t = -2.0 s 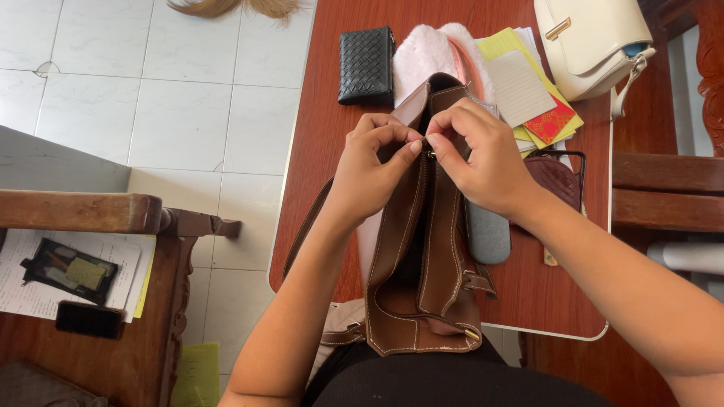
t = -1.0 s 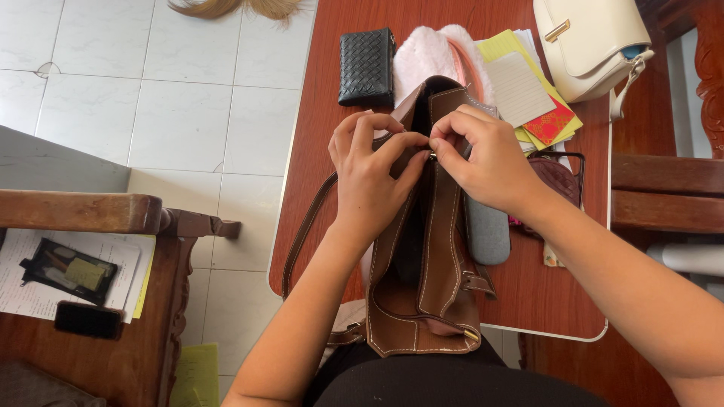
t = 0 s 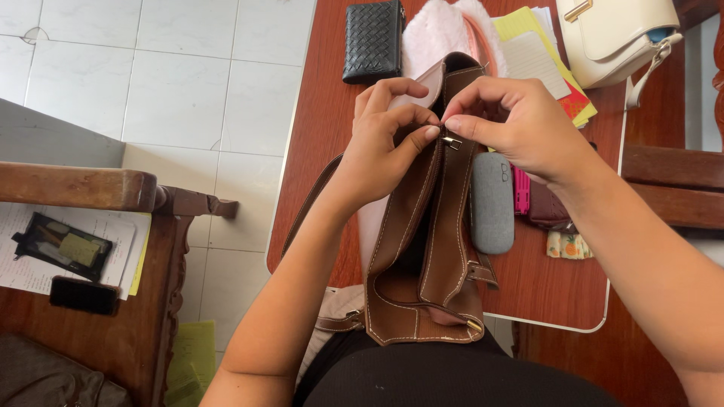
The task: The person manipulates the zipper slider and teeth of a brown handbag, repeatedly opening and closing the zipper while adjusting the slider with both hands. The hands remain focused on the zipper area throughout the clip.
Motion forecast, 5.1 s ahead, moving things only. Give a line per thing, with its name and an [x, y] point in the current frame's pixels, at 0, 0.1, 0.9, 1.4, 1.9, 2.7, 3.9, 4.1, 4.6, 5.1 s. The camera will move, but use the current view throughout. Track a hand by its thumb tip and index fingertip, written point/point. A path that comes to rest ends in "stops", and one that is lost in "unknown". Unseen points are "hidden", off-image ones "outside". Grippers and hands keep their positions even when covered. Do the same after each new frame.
left hand: [436, 135]/[436, 127] [437, 135]/[435, 128] [438, 135]/[431, 128] [437, 136]/[427, 129] [424, 128]/[424, 118] [425, 127]/[423, 116] [425, 127]/[423, 119] [429, 125]/[427, 114] [437, 125]/[433, 114] [448, 131]/[442, 117]
right hand: [453, 124]/[451, 122] [453, 126]/[449, 122] [453, 131]/[449, 125] [450, 130]/[447, 121] [453, 105]/[440, 104] [443, 119]/[445, 112] [449, 118]/[443, 113] [452, 103]/[444, 111] [440, 117]/[449, 128] [447, 122]/[448, 126]

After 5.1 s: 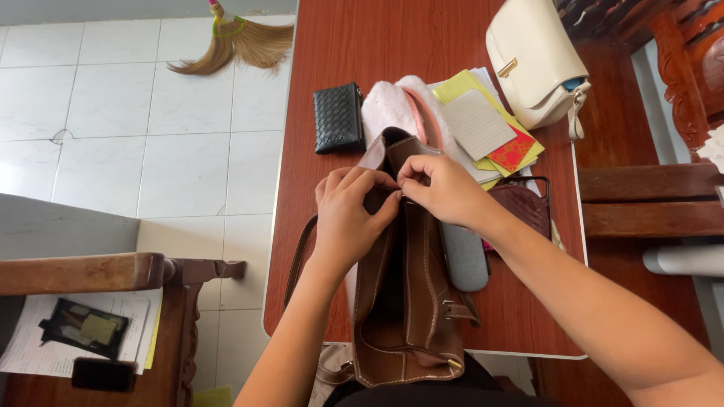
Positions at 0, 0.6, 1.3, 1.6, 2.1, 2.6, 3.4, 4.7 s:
left hand: [397, 196]/[391, 186] [397, 197]/[384, 192] [398, 204]/[391, 194] [398, 205]/[389, 195] [402, 209]/[384, 192] [388, 213]/[384, 202] stops
right hand: [401, 186]/[403, 189] [393, 191]/[396, 191] [397, 195]/[398, 199] [404, 200]/[402, 200] [404, 197]/[399, 192] [396, 200]/[395, 196] [399, 202]/[396, 200] [396, 206]/[394, 205]

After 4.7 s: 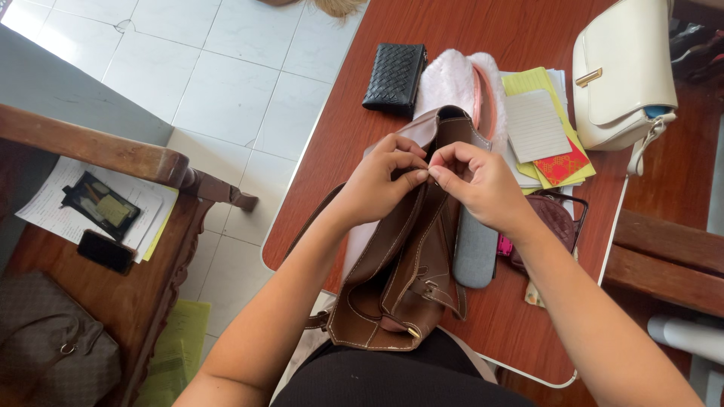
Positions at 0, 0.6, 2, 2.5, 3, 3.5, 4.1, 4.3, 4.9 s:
left hand: [424, 175]/[424, 169] [416, 156]/[413, 150] [414, 164]/[409, 155] [415, 170]/[412, 162] [413, 175]/[416, 173] [415, 174]/[415, 167] [428, 174]/[425, 167] [435, 174]/[432, 168] [439, 175]/[436, 169]
right hand: [434, 172]/[432, 170] [423, 150]/[426, 149] [440, 137]/[431, 125] [448, 176]/[435, 162] [447, 183]/[439, 173] [446, 181]/[443, 164] [450, 172]/[453, 159] stops

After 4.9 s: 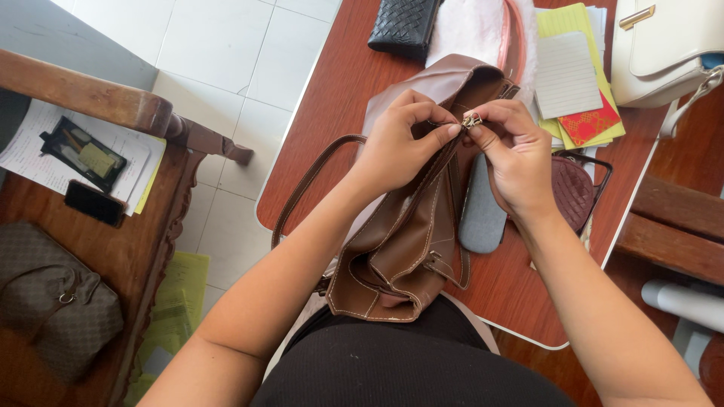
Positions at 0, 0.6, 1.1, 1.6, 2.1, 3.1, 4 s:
left hand: [455, 131]/[452, 123] [453, 132]/[446, 123] [452, 131]/[444, 123] [443, 124]/[438, 122] [438, 120]/[435, 126] [439, 118]/[435, 118] [442, 118]/[441, 120]

